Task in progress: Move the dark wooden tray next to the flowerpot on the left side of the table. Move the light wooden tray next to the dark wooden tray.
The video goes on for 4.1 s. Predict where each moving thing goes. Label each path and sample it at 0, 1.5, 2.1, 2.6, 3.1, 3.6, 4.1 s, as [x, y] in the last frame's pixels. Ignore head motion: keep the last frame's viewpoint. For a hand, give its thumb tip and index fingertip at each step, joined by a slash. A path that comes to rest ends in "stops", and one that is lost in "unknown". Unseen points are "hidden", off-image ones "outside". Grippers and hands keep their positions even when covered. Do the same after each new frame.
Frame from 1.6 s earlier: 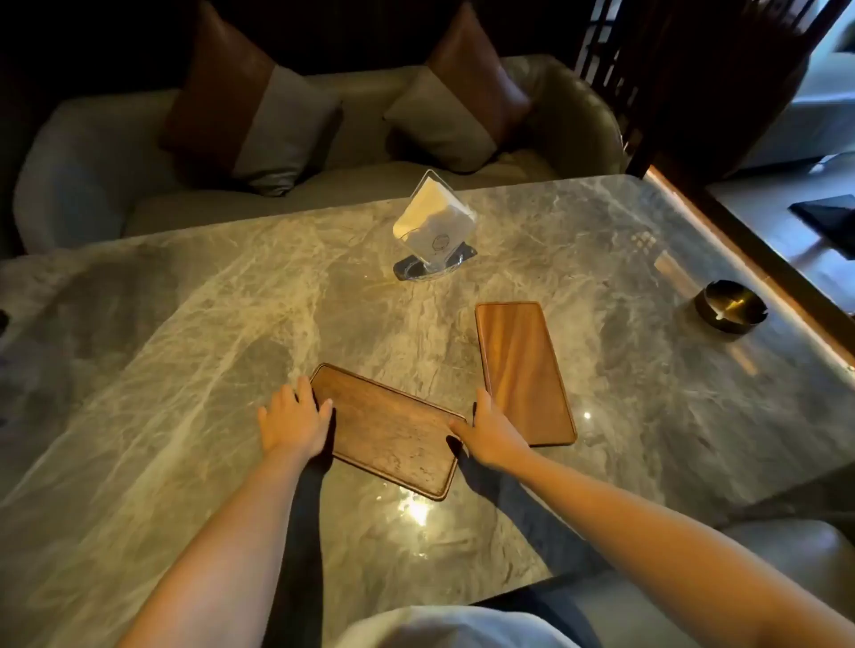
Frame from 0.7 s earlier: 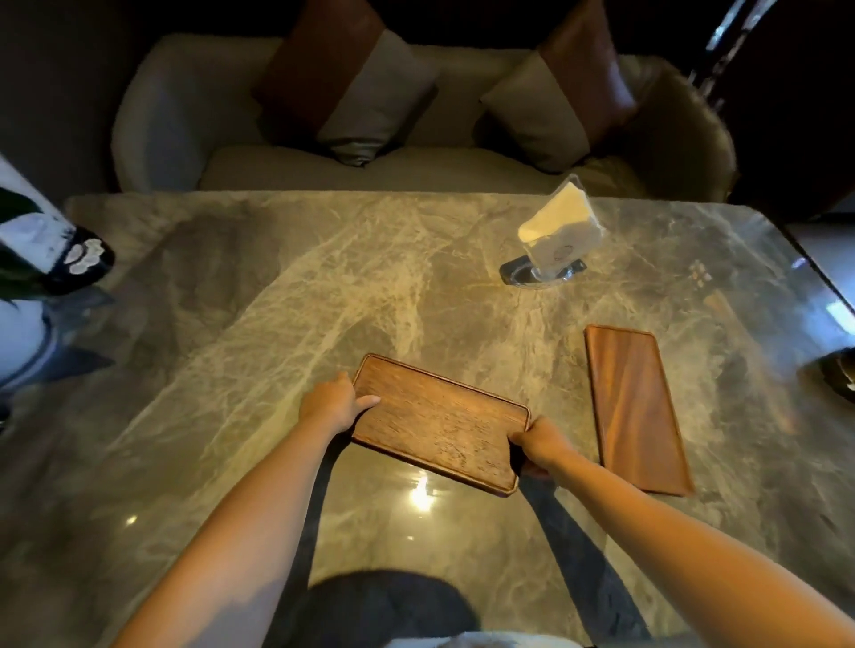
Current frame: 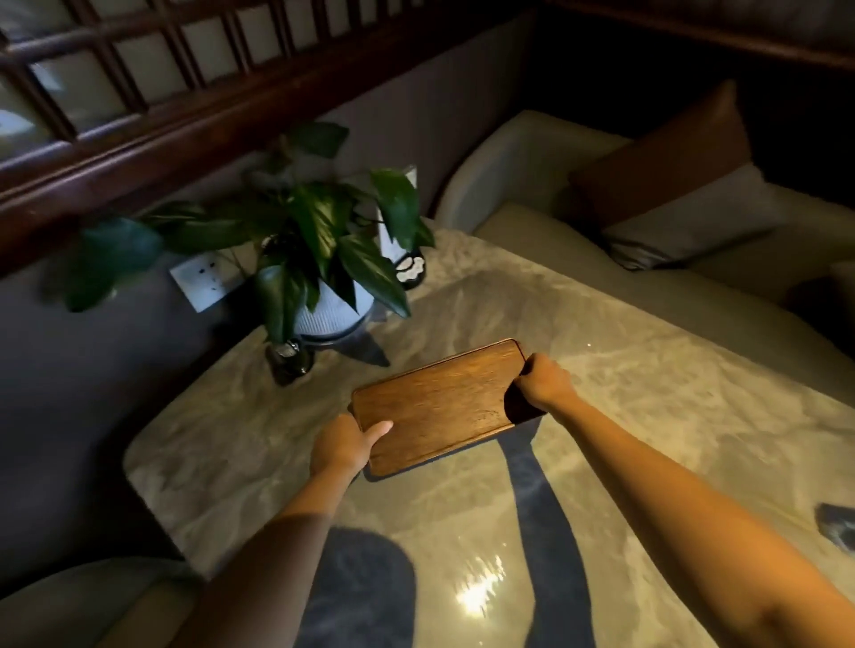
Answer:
dark wooden tray: [442, 408] [386, 356] stops
left hand: [389, 419]/[367, 432] [377, 390]/[347, 378] [671, 483]/[647, 420] outside outside outside outside
right hand: [519, 374]/[528, 371] [452, 346]/[471, 306] [751, 503]/[802, 462] outside outside outside outside

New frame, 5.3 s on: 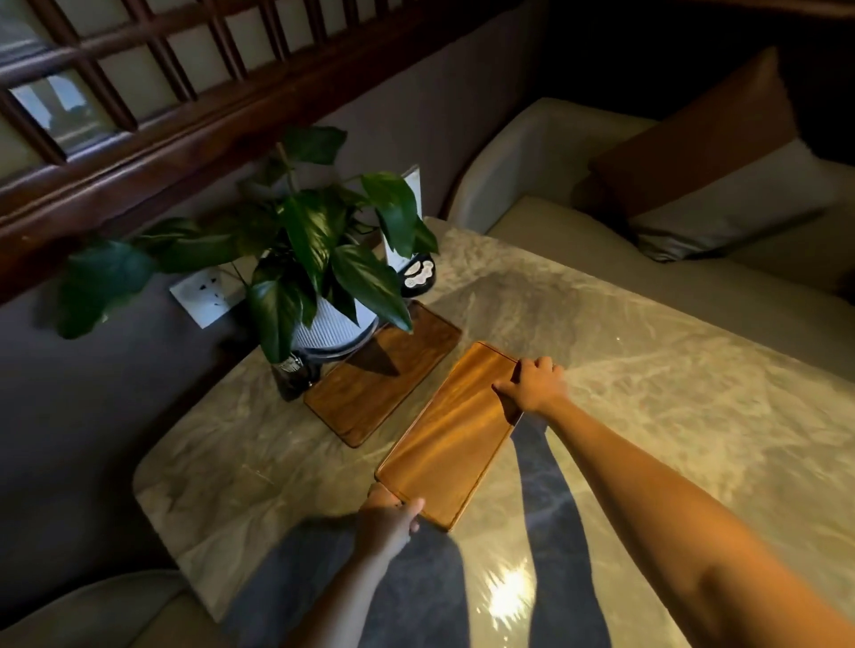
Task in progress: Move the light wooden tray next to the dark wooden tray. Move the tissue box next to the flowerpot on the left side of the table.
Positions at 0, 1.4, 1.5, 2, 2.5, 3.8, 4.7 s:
light wooden tray: [452, 434] [444, 394] stops
clear acrylic tissue box: outside outside outside outside outside [752, 607] [215, 433]
left hand: [420, 496]/[406, 502] [555, 437]/[506, 382] [617, 441]/[572, 372] outside outside [724, 643]/[742, 539] [181, 483]/[143, 408]
right hand: [493, 378]/[523, 369] [587, 403]/[616, 346] [651, 418]/[684, 355] outside outside outside/[828, 573] [250, 436]/[229, 376]

